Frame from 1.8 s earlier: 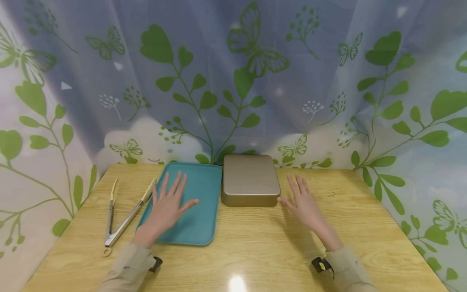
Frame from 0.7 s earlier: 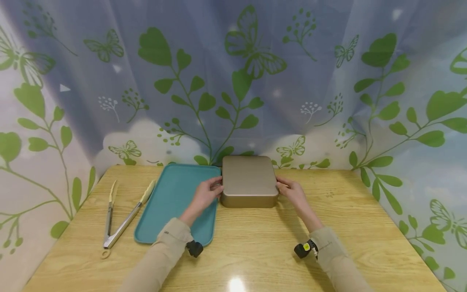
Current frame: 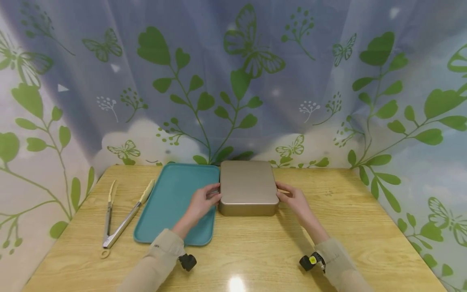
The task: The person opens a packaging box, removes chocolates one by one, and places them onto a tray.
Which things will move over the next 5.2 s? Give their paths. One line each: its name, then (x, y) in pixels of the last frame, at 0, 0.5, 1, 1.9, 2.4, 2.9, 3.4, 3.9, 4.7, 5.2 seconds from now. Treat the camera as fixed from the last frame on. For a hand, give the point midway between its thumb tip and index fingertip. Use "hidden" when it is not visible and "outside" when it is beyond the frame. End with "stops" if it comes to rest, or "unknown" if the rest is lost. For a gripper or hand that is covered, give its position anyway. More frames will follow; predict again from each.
gold square tin box: (248, 200) (248, 208) (248, 217) stops
gold square tin lid: (248, 182) (248, 190) (248, 198) (248, 203) (248, 203) (248, 202) (248, 199) (248, 193) (244, 183) (244, 196)
left hand: (222, 187) (221, 196) (219, 204) (217, 199) (218, 197) (218, 195) (217, 191) (217, 188) (212, 179) (212, 186)
right hand: (274, 185) (275, 193) (276, 202) (277, 194) (274, 193) (275, 191) (275, 186) (279, 184) (275, 185) (272, 190)

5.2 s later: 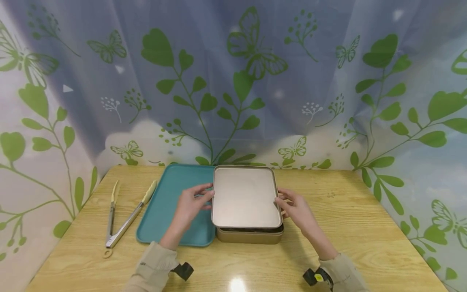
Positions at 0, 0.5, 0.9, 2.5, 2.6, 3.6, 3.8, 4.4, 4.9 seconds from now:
gold square tin lid: (246, 197) (256, 192) (285, 188) (318, 217) stops
left hand: (215, 186) (226, 188) (253, 184) unknown
right hand: (274, 191) (284, 189) (310, 187) (339, 210) (338, 208) (274, 198) (271, 199) unknown

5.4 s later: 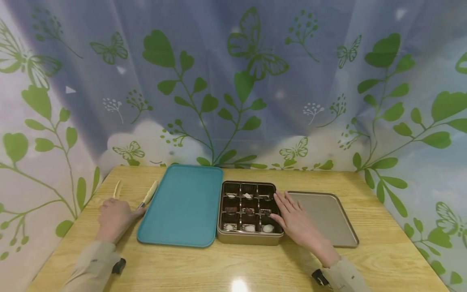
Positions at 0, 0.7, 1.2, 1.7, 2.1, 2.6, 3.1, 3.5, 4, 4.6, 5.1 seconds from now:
metal tongs with yellow tips: (125, 214) (124, 199) (140, 191) (157, 184) (173, 172) (203, 165) (219, 166) (226, 165) (225, 166) (225, 168) (213, 170)
left hand: (137, 207) (137, 187) (155, 179) (178, 177) (197, 174) (220, 173) (227, 174) (230, 174) (230, 177) (231, 177) (224, 177)

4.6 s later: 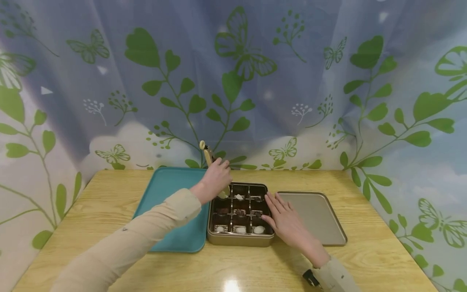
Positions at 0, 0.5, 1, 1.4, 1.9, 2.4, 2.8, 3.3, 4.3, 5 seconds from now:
metal tongs with yellow tips: (215, 170) (202, 172) (182, 172) (154, 168) (128, 169) (134, 168) (128, 169) (135, 175) (211, 163) (233, 167)
white oval chocolate: (226, 192) (226, 192) (222, 179) (197, 171) (168, 173) (166, 179) stops
left hand: (221, 179) (214, 179) (203, 172) (178, 166) (155, 168) (156, 174) (154, 171) (163, 170) (228, 172) (237, 175)

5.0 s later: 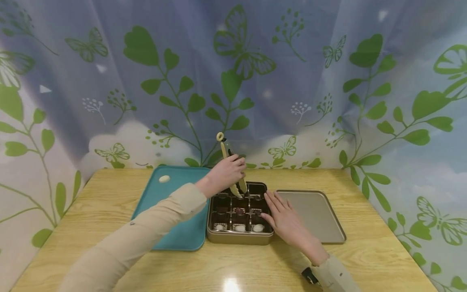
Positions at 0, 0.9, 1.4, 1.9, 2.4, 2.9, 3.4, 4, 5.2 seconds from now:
metal tongs with yellow tips: (233, 165) (224, 169) (210, 169) (183, 163) (147, 163) (152, 163) (151, 164) (177, 164) (247, 166)
white heart-shaped chocolate: (240, 195) (241, 194) (241, 188) (224, 175) (189, 173) (184, 178) stops
left hand: (237, 174) (233, 175) (225, 173) (204, 166) (174, 166) (172, 167) (176, 166) (201, 165) (252, 172)

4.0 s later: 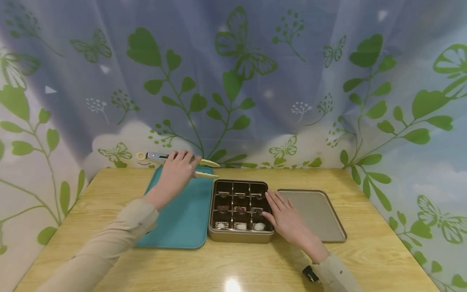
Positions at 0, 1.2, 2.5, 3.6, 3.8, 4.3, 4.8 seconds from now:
metal tongs with yellow tips: (179, 163) (248, 165) (254, 171) (231, 165) (218, 159) (180, 154) (173, 159)
dark chocolate piece: (256, 195) (256, 195) hidden (261, 185) (251, 176) (218, 164) (205, 172)
left hand: (202, 164) (253, 172) (261, 182) (244, 170) (234, 165) (202, 157) (192, 163)

